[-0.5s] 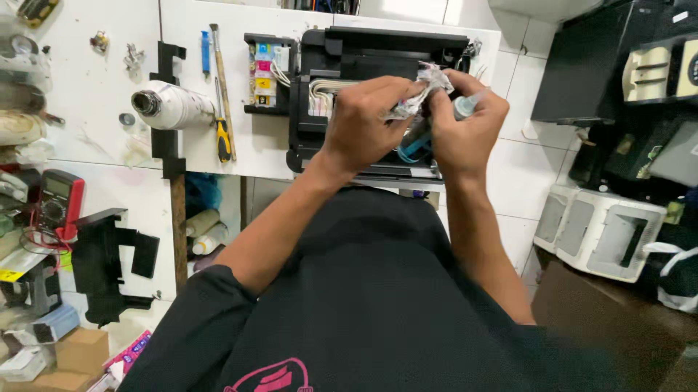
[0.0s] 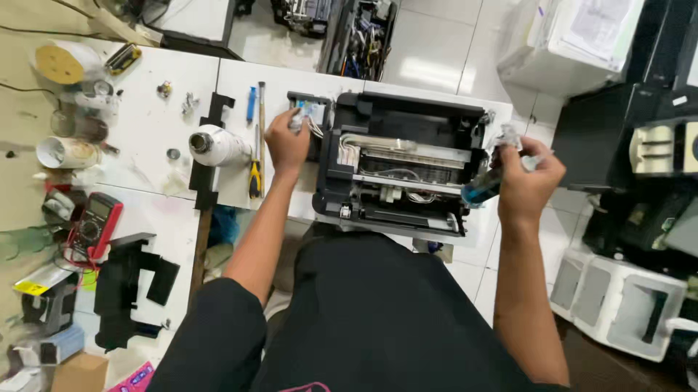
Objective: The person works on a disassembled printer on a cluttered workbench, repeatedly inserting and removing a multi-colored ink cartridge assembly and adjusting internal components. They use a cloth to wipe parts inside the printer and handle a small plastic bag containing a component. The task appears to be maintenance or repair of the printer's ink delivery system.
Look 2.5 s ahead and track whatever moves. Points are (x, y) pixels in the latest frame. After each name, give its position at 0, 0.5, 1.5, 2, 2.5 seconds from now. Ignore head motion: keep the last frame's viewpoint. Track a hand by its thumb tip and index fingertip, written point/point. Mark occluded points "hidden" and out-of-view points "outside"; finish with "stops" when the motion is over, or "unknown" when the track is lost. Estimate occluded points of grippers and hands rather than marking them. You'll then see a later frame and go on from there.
small squeeze bottle of blue liquid: (493, 182) (482, 189) (450, 250) (507, 218) (517, 213)
crumpled stained tissue wad: (297, 121) (278, 126) stops
small piece of white tissue: (508, 137) (486, 148) (454, 165) (479, 179) (488, 183)
left hand: (305, 121)/(300, 108) (324, 115)/(301, 84) (455, 171)/(452, 149) (476, 181)/(477, 164) (484, 184)/(485, 171)
right hand: (503, 145)/(505, 137) (485, 156)/(498, 145) (435, 238)/(441, 225) (489, 231)/(514, 214) (502, 224)/(524, 208)

